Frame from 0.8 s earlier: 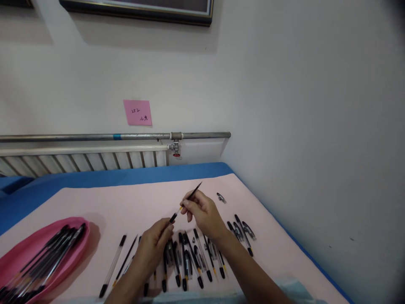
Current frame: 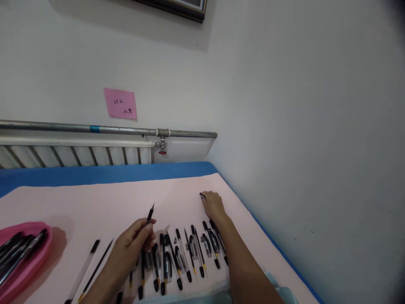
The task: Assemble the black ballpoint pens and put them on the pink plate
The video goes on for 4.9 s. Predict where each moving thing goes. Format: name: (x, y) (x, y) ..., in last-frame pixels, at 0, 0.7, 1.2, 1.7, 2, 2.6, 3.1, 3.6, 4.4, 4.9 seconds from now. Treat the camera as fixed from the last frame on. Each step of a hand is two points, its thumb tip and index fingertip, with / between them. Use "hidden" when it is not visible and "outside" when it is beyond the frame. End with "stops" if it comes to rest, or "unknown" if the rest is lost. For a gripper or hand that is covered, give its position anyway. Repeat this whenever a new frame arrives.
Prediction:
clear pen barrel with black grip: (149, 219) (149, 219) (150, 220) (156, 222) (156, 222) (154, 222) (154, 223) (152, 221) stops
thin black ink refill: (153, 206) (154, 206) (155, 207) (163, 211) (163, 210) hidden hidden hidden hidden hidden
small silver pen tip: hidden hidden hidden (169, 198) (164, 208) (160, 211) (159, 211) (155, 214) (156, 212) (155, 208)
clear pen cap with black clip: (203, 197) (192, 207) stops
left hand: (153, 225)/(156, 221) (154, 224)/(157, 222) (155, 225)/(157, 224) (157, 228)/(161, 228) (155, 228)/(159, 234) (154, 224)/(160, 227) (154, 224)/(161, 227) (152, 225)/(158, 228) (153, 222)/(160, 225) (152, 220)/(159, 225)
right hand: (205, 199)/(201, 195) (197, 199)/(194, 193) (196, 199)/(192, 198) (174, 198)/(169, 197) (167, 208)/(161, 207) (162, 208)/(161, 207) (159, 211)/(160, 212) (154, 210)/(159, 212) (155, 208)/(153, 209) (155, 209)/(150, 207)

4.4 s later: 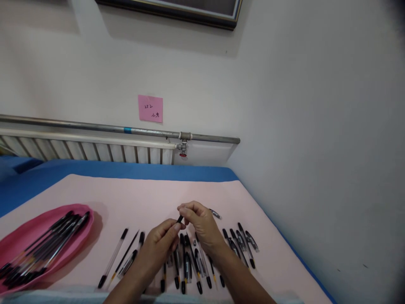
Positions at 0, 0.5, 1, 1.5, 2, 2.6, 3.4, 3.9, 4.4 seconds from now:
clear pen barrel with black grip: (179, 220) (178, 219) (177, 219) (174, 219) (175, 220) (179, 222) (177, 224) (168, 227) (40, 238)
clear pen cap with black clip: (215, 214) (215, 214) (215, 214) (215, 214) (212, 210) (191, 205) (182, 215) (169, 221) (38, 231)
left hand: (180, 222)/(184, 226) (180, 220)/(184, 225) (178, 220)/(183, 226) (176, 225)/(177, 228) (177, 225)/(176, 237) (180, 226)/(178, 239) (178, 230)/(181, 235) (164, 233)/(170, 237) (38, 239)/(49, 237)
right hand: (182, 208)/(180, 209) (183, 210)/(177, 207) (182, 210)/(178, 210) (184, 208)/(178, 210) (212, 209)/(209, 212) (194, 202)/(193, 201) (185, 213)/(185, 214) (178, 221)/(178, 208) (182, 254)/(178, 255)

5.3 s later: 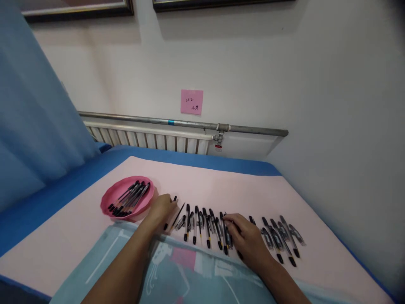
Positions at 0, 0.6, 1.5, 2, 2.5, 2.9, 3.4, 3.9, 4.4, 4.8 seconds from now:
clear pen barrel with black grip: (171, 212) (195, 211) (191, 222) stops
thin black ink refill: (178, 215) (174, 216) (178, 193) (176, 191) stops
left hand: (178, 201)/(174, 205) (186, 199)/(185, 205) (178, 184)/(175, 187) (176, 183)/(172, 186) stops
right hand: (228, 221)/(222, 221) (193, 212)/(191, 210) (193, 227)/(190, 228) stops

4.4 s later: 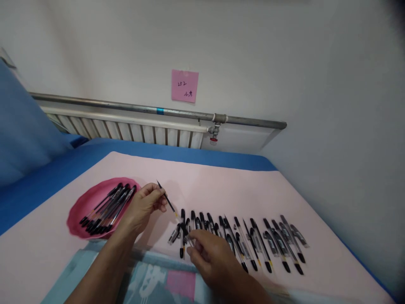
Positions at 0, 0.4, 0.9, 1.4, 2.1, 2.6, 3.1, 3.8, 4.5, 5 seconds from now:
clear pen barrel with black grip: (189, 239) (189, 239) (189, 239) (189, 239) (189, 239) (188, 239) (191, 236) (196, 232) (196, 231) (199, 228)
thin black ink refill: (167, 198) (167, 198) (167, 198) (166, 199) (167, 199) (166, 199) (171, 196) (176, 192) (179, 194) (190, 205)
left hand: (166, 189)/(161, 193) (166, 189)/(160, 193) (166, 189)/(161, 194) (166, 189)/(161, 193) (166, 189)/(161, 193) (166, 189)/(161, 193) (172, 194)/(168, 199) (186, 205)/(183, 209) (178, 194)/(181, 195) (181, 200)/(185, 201)
right hand: (192, 248)/(189, 247) (192, 248)/(189, 245) (193, 248)/(189, 246) (193, 247)/(189, 244) (193, 248)/(189, 245) (193, 248)/(189, 245) (193, 246)/(191, 246) (198, 239)/(196, 241) (198, 239)/(195, 239) (199, 234)/(196, 233)

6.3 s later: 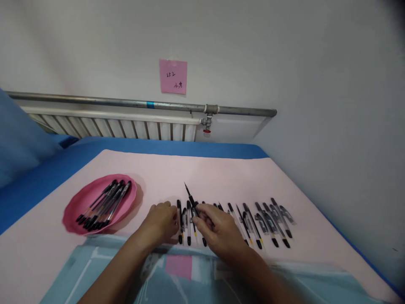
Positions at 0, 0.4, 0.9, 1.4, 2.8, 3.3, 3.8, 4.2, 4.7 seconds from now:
clear pen barrel with black grip: (196, 211) (196, 212) (194, 212) (191, 218) stops
small silver pen tip: hidden hidden (172, 192) (182, 193) (183, 198) stops
left hand: (175, 220)/(175, 221) (178, 216)/(177, 219) (174, 194)/(173, 200) (180, 192)/(181, 193) (184, 192)/(184, 199) (185, 194)/(185, 201) (186, 194)/(185, 204) (188, 196)/(189, 200) (186, 195)/(185, 202)
right hand: (198, 217)/(195, 217) (197, 218)/(194, 216) (196, 220)/(195, 221) (191, 224)/(191, 227) stops

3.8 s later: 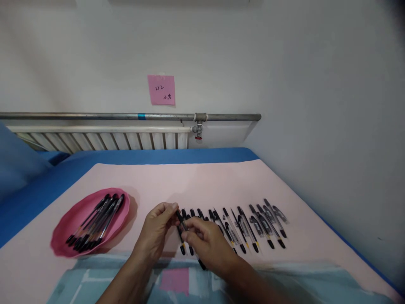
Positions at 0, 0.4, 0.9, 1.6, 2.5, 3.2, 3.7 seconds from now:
left hand: (178, 204)/(177, 213) (179, 205)/(181, 209) (177, 204)/(177, 211) (176, 203)/(182, 203) (178, 205)/(179, 209) (174, 206)/(176, 210) (166, 223)/(161, 227)
right hand: (186, 234)/(182, 237) (186, 232)/(182, 234) (184, 232)/(182, 237) (185, 231)/(185, 237) (186, 233)/(185, 236) (186, 233)/(182, 234) (187, 227)/(183, 229)

